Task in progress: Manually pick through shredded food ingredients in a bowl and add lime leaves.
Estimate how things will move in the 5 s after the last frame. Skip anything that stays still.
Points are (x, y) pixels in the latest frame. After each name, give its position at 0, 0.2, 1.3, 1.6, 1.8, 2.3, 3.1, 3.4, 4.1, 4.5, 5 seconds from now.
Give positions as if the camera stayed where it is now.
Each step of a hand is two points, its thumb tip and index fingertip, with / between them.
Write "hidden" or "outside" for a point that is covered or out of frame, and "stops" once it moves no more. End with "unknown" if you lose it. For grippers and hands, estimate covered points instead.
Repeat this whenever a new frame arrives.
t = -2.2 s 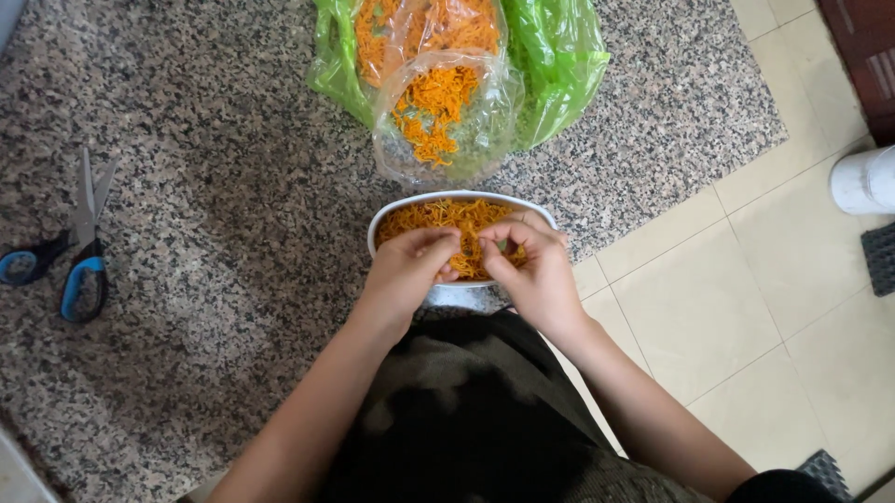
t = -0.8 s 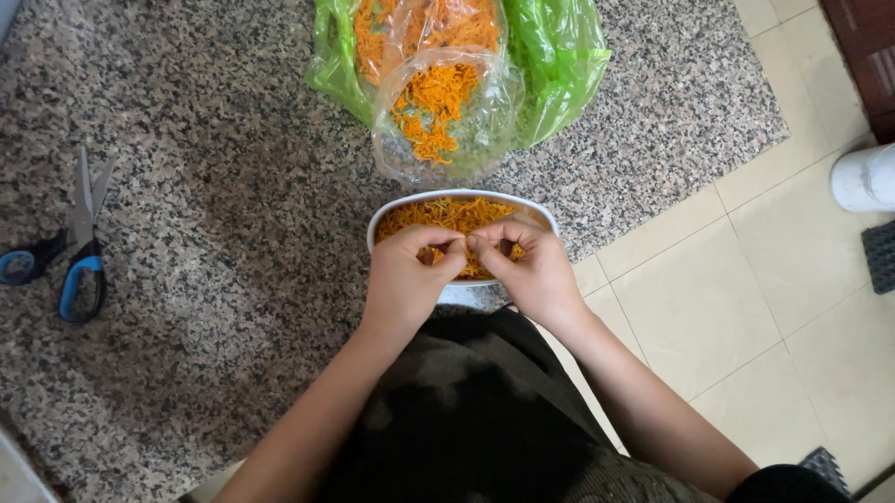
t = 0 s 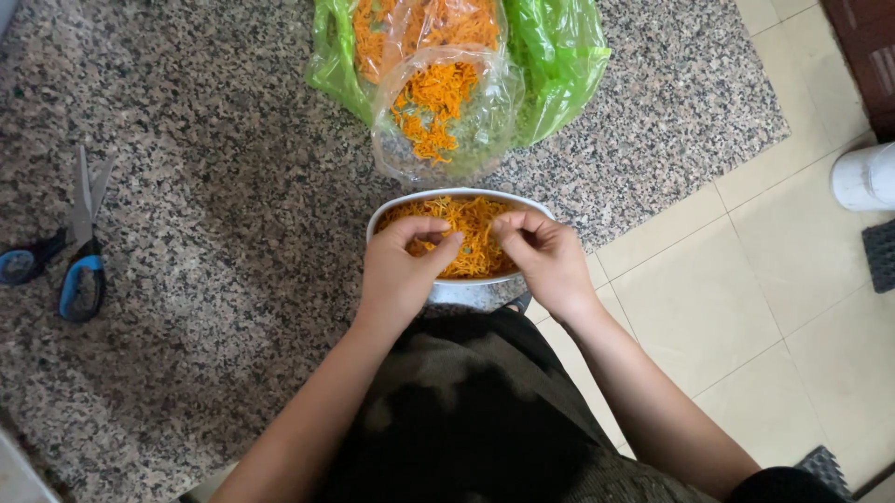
small clump of orange shredded food: (447, 235) (471, 231) (435, 252) (430, 249) (436, 247) (460, 234) (460, 238) (460, 238) (465, 235) (454, 235) (478, 242)
left hand: (455, 237)/(451, 226) (461, 234)/(466, 225) (445, 224)/(443, 232) (420, 218)/(447, 211) (432, 218)/(452, 206) (454, 235)/(458, 222) (460, 238)/(457, 235) (456, 242)/(458, 239) (452, 246)/(453, 247) (453, 234)/(452, 236) (471, 243)/(470, 236)
right hand: (496, 228)/(489, 231) (479, 231)/(479, 233) (499, 231)/(489, 230) (490, 228)/(487, 234) (463, 244)/(463, 245) (467, 230)/(462, 229) (466, 245)/(470, 236) (466, 250)/(472, 241) (503, 238)/(503, 234) (508, 234)/(499, 227) (480, 250)/(479, 250)

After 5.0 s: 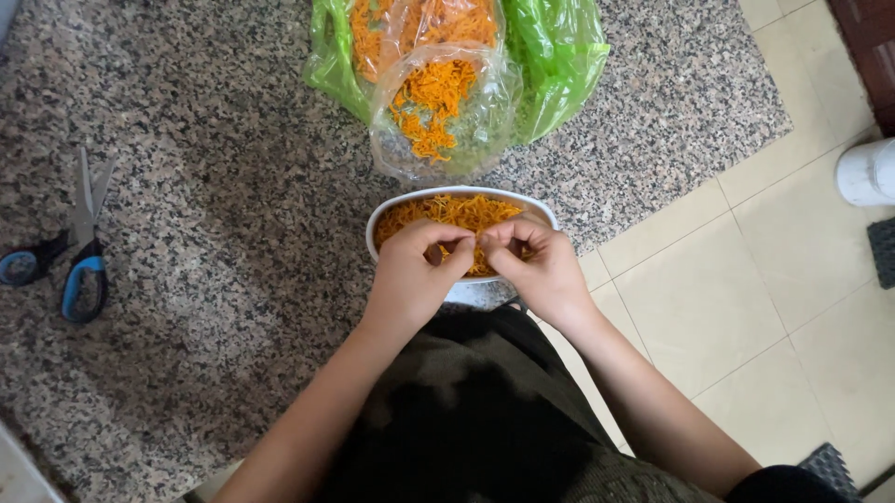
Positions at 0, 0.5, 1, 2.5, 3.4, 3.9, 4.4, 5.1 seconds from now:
small clump of orange shredded food: (477, 240) (476, 237) (479, 239) (454, 234) (432, 246) (425, 248) (463, 244) (467, 240)
left hand: (470, 241)/(469, 234) (472, 238)/(471, 233) (475, 243)/(475, 235) (451, 232)/(455, 228) (421, 221)/(444, 209) (430, 228)/(441, 210) (464, 228)/(462, 234) (465, 237)/(463, 233)

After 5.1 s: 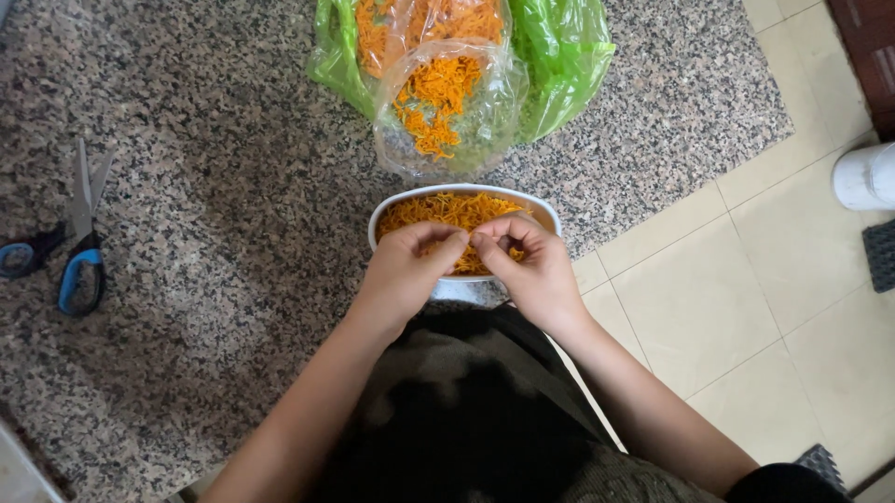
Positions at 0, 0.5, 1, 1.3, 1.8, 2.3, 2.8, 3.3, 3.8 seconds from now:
small clump of orange shredded food: (470, 238) (473, 241) (471, 241) (438, 225) (477, 237) (434, 225) (432, 225) (424, 250) (444, 245)
left hand: (469, 234)/(465, 231) (472, 240)/(468, 234) (463, 241)/(458, 236) (442, 228)/(442, 223) (474, 237)/(471, 233) (437, 226)/(434, 222) (430, 230)/(438, 228) (421, 210)/(449, 218) (442, 231)/(451, 203)
right hand: (475, 243)/(473, 237) (477, 249)/(473, 247) (482, 247)/(479, 243) (518, 226)/(509, 225) (488, 246)/(485, 240) (521, 224)/(513, 223) (504, 218)/(495, 223) (486, 228)/(484, 230) (451, 260)/(458, 250)

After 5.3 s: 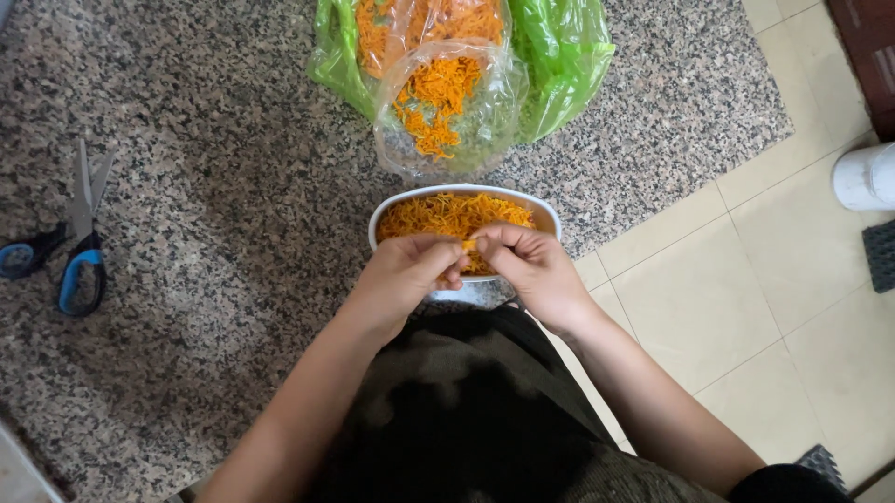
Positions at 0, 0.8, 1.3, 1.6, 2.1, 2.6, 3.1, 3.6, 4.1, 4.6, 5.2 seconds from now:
small clump of orange shredded food: (468, 246) (427, 252) (442, 247) (449, 246) (453, 244) (454, 250) (466, 233) (441, 223) (453, 230) hidden hidden
left hand: (459, 253)/(466, 260) (433, 230)/(446, 222) (436, 239)/(449, 210) (452, 243)/(449, 205) (454, 253)/(454, 207) (452, 259)/(448, 202) (464, 246)/(465, 228) (437, 226)/(443, 221) (451, 231)/(448, 224) (437, 234)/(437, 223) (423, 247)/(441, 206)
right hand: (471, 240)/(456, 240) (493, 242)/(493, 234) (453, 268)/(456, 248) (460, 263)/(467, 257) (461, 249)/(464, 241) (458, 259)/(457, 249) (472, 244)/(474, 236) (488, 242)/(488, 238) (473, 244)/(473, 233) (483, 246)/(490, 246) (455, 146)/(455, 152)

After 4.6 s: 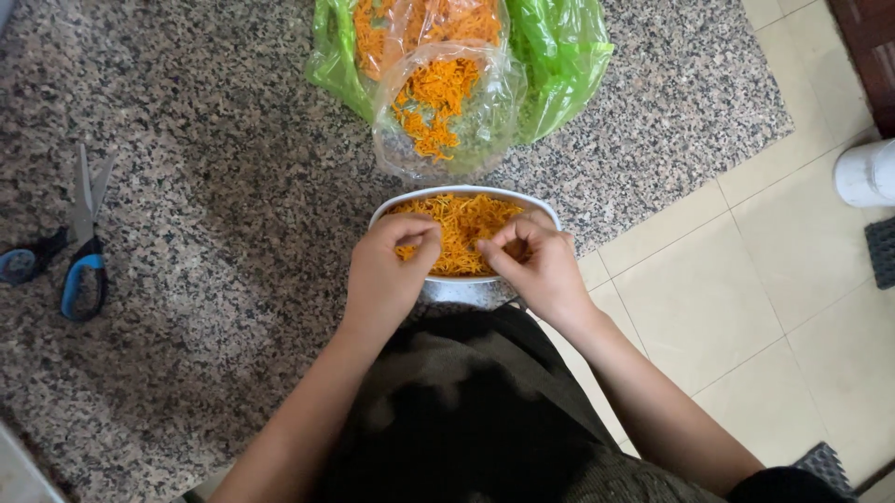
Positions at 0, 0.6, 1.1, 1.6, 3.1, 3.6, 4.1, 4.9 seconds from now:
thick orange food strip: hidden hidden (434, 169) (472, 229) (464, 252) (458, 242) (470, 253) (466, 241)
left hand: (437, 236)/(436, 225) (422, 249)/(440, 207) (426, 226)/(435, 206) (459, 238)/(469, 231) (464, 257)/(467, 256) (454, 255)/(455, 248) (461, 260)/(462, 253) (456, 250)/(461, 248)
right hand: (483, 247)/(490, 247) (455, 147)/(454, 153) (441, 186)/(442, 190) (489, 217)/(481, 214) (476, 245)/(468, 238) (464, 263)/(466, 250) (484, 250)/(487, 242) (473, 243)/(467, 239)

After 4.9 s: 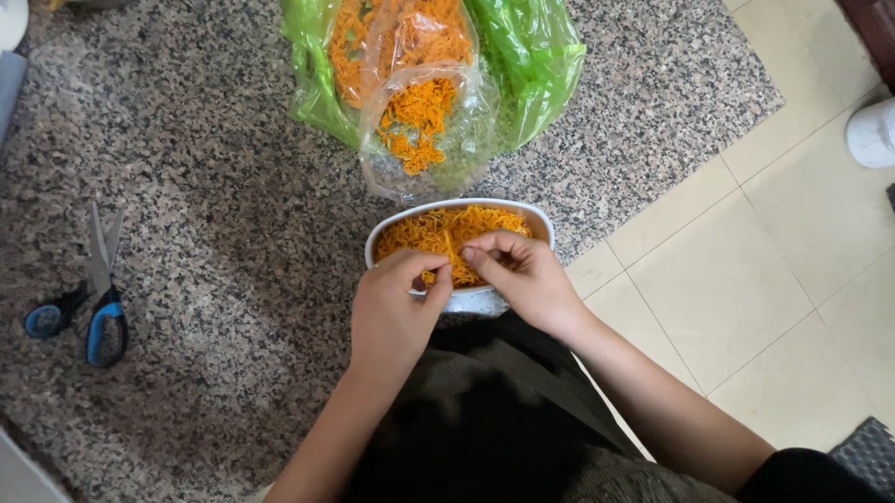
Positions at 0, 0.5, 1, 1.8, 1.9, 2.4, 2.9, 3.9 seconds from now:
right hand: (461, 255)/(455, 251) (453, 268)/(450, 264) (457, 274)/(463, 266) (459, 273)/(464, 268) (459, 271)/(463, 272) (485, 247)/(481, 246) (460, 269)/(462, 263) (463, 260)/(457, 257)

